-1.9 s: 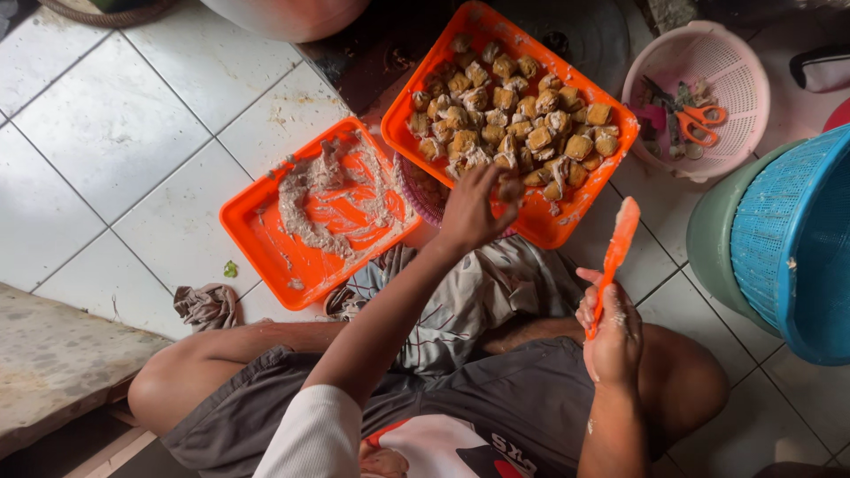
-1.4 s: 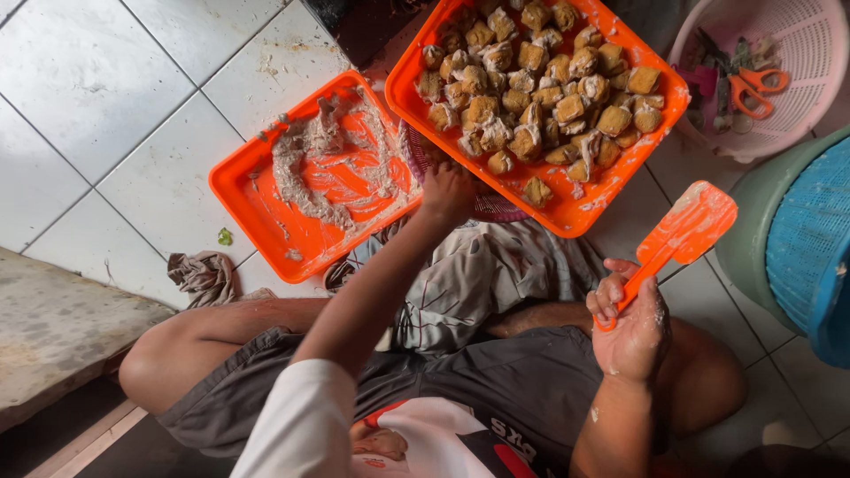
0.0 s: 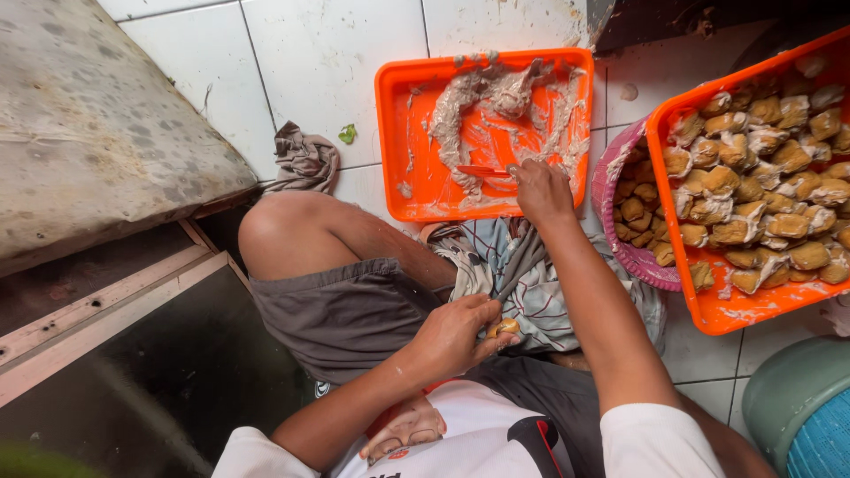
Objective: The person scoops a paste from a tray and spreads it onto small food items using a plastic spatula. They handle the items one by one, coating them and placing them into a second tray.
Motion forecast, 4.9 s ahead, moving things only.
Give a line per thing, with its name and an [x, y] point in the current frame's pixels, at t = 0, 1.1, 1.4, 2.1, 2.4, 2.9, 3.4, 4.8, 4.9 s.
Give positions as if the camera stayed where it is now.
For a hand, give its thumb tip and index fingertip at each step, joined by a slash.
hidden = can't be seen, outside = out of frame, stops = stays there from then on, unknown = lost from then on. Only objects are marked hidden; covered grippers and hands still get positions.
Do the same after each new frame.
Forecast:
orange plastic spatula: [489, 174] [616, 198] [650, 210] [697, 240] [696, 245] [733, 254] [695, 257] [779, 384] [772, 382]
fried tofu piece: [503, 328] [560, 169] [602, 177] [653, 212] [669, 223] [654, 203] [679, 240] [710, 242] [710, 242]
left hand: [516, 341]/[487, 326] [581, 169]/[576, 158] [603, 184]/[602, 166] [628, 229]/[643, 182] [642, 264]/[654, 205] [655, 225]/[671, 186] [669, 253]/[689, 227] [621, 204]/[618, 187] [622, 211]/[617, 193]
right hand: [523, 175]/[512, 171] [619, 235]/[607, 225] [644, 252]/[609, 252] [696, 277]/[681, 261] [698, 279]/[687, 259] [738, 296]/[734, 269] [705, 318]/[653, 291] [770, 406]/[721, 396] [766, 403]/[712, 393]

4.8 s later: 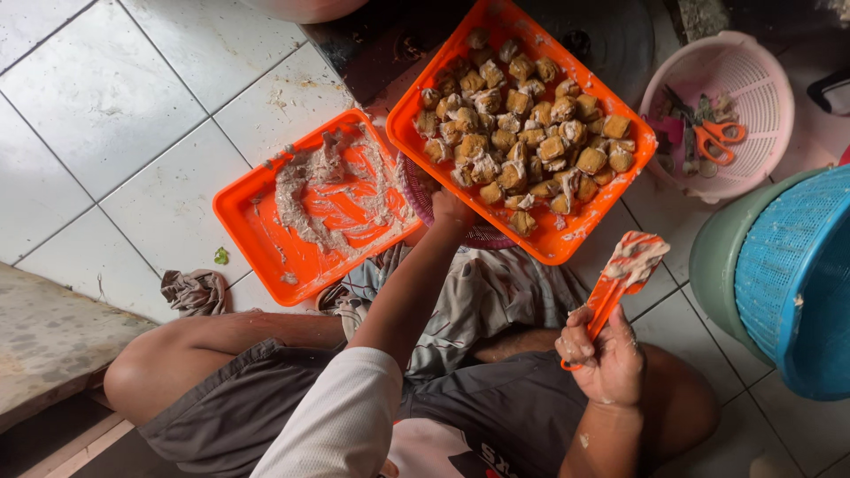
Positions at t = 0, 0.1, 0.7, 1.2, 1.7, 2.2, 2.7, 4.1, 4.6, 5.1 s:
orange plastic spatula: [615, 285] [606, 287] [397, 221] [364, 227] [345, 247] [362, 204] [386, 197] [404, 209] [420, 213] [431, 235]
fried tofu piece: hidden hidden [333, 277] [256, 295] [266, 267] [354, 241] [371, 240] [368, 214] [307, 208] [372, 228]
left hand: [478, 200]/[471, 188] [480, 204]/[472, 193] [327, 285]/[315, 272] [247, 297]/[230, 290] [255, 273]/[255, 262] [345, 244]/[344, 240] [348, 247]/[356, 252] [361, 241]/[347, 193] [312, 219]/[294, 208] [382, 245]/[356, 220]
right hand: [623, 309]/[576, 322] [616, 308]/[567, 323] [404, 234]/[403, 223] [379, 218]/[381, 216] [350, 242]/[366, 250] [351, 253]/[353, 234] [379, 249]/[377, 241] [420, 238]/[427, 215] [437, 239]/[440, 215] [446, 262]/[434, 236]

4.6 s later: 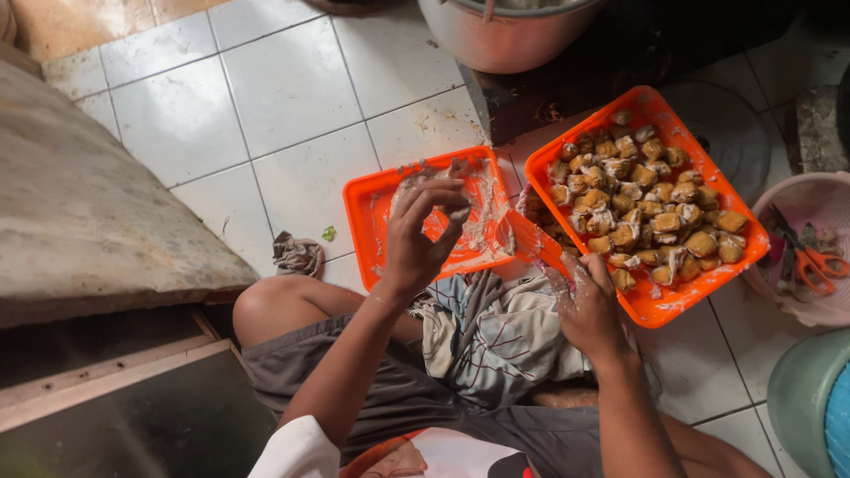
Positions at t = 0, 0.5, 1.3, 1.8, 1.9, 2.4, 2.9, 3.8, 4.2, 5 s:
orange plastic spatula: [538, 244] [545, 265] [724, 340] [716, 329] [716, 334] [652, 302] [619, 257] [560, 270] [580, 264] [683, 296]
fried tofu piece: [456, 210] [511, 239] [621, 257] stops
fried tofu piece: hidden hidden hidden hidden hidden hidden [551, 296] [534, 258] [544, 257] [612, 208]
left hand: [463, 218]/[459, 203] [523, 251]/[514, 224] [587, 241]/[581, 229] [581, 260]/[581, 244] [580, 259]/[572, 238] [563, 269]/[555, 260] [538, 294]/[545, 297] [527, 254]/[545, 251] [512, 247]/[537, 244] [617, 222]/[613, 196]
right hand: [547, 270]/[555, 251] [556, 290]/[544, 268] [723, 362]/[672, 335] [712, 353]/[663, 330] [709, 360]/[662, 337] [608, 331]/[606, 325] [568, 297]/[562, 296] [563, 302]/[553, 298] [581, 299]/[576, 290] [681, 326]/[661, 321]

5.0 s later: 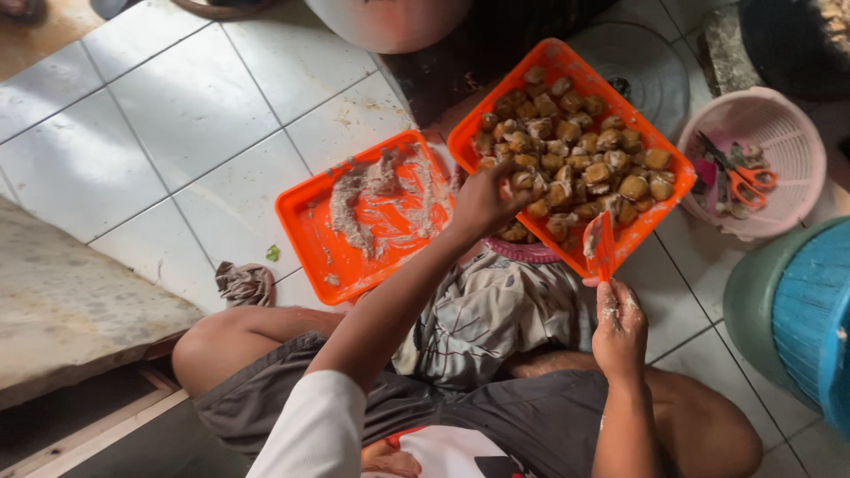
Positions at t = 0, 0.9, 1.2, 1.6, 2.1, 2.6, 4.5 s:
orange plastic spatula: [602, 252] [409, 257] [409, 267] [393, 262] [403, 255] [414, 256] [428, 264]
large orange tray for stuffed tofu: [570, 159] [570, 159] [556, 170] [579, 183] outside outside hidden
left hand: [529, 194]/[521, 169] [412, 266]/[432, 274] [409, 269]/[426, 279] [392, 261]/[409, 272] [402, 259]/[416, 273] [416, 259]/[432, 269] [426, 263]/[444, 268]
right hand: [605, 282]/[589, 281] [601, 249]/[631, 240] [610, 235]/[619, 225] [625, 249]/[630, 225] [763, 59]/[769, 18] outside unknown

